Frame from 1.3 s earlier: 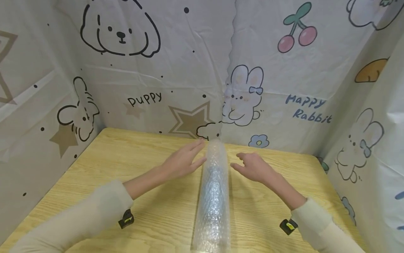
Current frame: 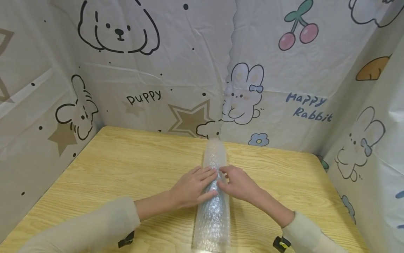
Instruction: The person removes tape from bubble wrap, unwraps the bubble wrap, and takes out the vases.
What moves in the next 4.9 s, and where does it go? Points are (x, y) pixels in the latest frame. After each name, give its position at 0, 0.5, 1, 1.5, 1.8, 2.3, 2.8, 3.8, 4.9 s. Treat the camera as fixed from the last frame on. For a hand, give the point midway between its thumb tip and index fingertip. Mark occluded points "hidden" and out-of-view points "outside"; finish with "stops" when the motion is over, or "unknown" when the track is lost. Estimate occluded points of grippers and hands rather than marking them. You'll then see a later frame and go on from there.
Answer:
clear bubble wrap sheet: (213, 197) (213, 197) (213, 197) (213, 197) (213, 197) (213, 197) (214, 197) (219, 198) (223, 199)
right hand: (214, 174) (215, 175) (214, 176) (213, 175) (213, 174) (211, 174) (215, 174) (228, 176) (234, 182)

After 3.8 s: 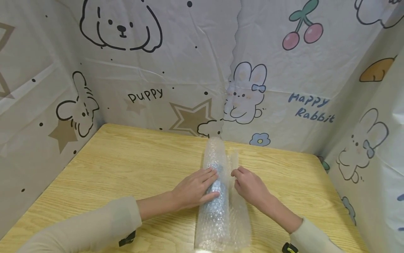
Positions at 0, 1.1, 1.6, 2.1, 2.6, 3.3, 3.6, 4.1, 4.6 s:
right hand: (229, 176) (234, 182) (228, 185) (221, 195) (221, 197) stops

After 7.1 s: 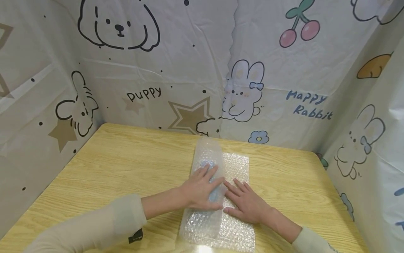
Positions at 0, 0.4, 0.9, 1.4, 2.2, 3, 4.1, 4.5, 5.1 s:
clear bubble wrap sheet: (217, 197) (217, 197) (218, 197) (218, 197) (215, 197) (209, 196) (198, 195) (195, 194) (193, 195)
left hand: (219, 188) (217, 185) (215, 177) (210, 172) (195, 166) (178, 169) (149, 168) (140, 172) (142, 173)

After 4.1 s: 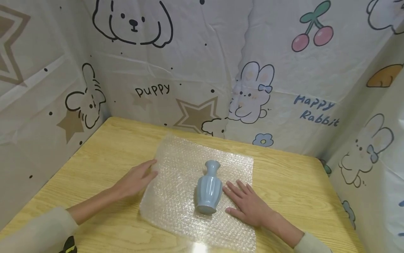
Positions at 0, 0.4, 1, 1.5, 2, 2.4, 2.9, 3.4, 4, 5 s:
light blue ceramic vase: (210, 188) (210, 188) (210, 188) (210, 188) (210, 188) (210, 188) (210, 188) (210, 189) (209, 189) (209, 165)
left hand: (154, 164) (145, 167) (147, 168) (160, 170) (171, 170) (183, 169) (197, 170) (209, 177) (210, 182) (207, 162)

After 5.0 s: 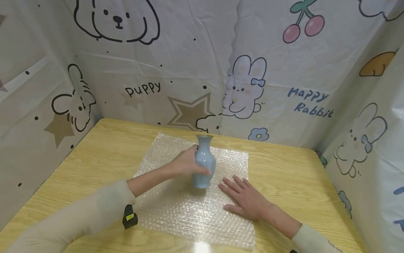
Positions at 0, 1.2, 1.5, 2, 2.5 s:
light blue ceramic vase: (204, 163) (204, 131) (201, 128) stops
left hand: (202, 159) (201, 130) (198, 128) stops

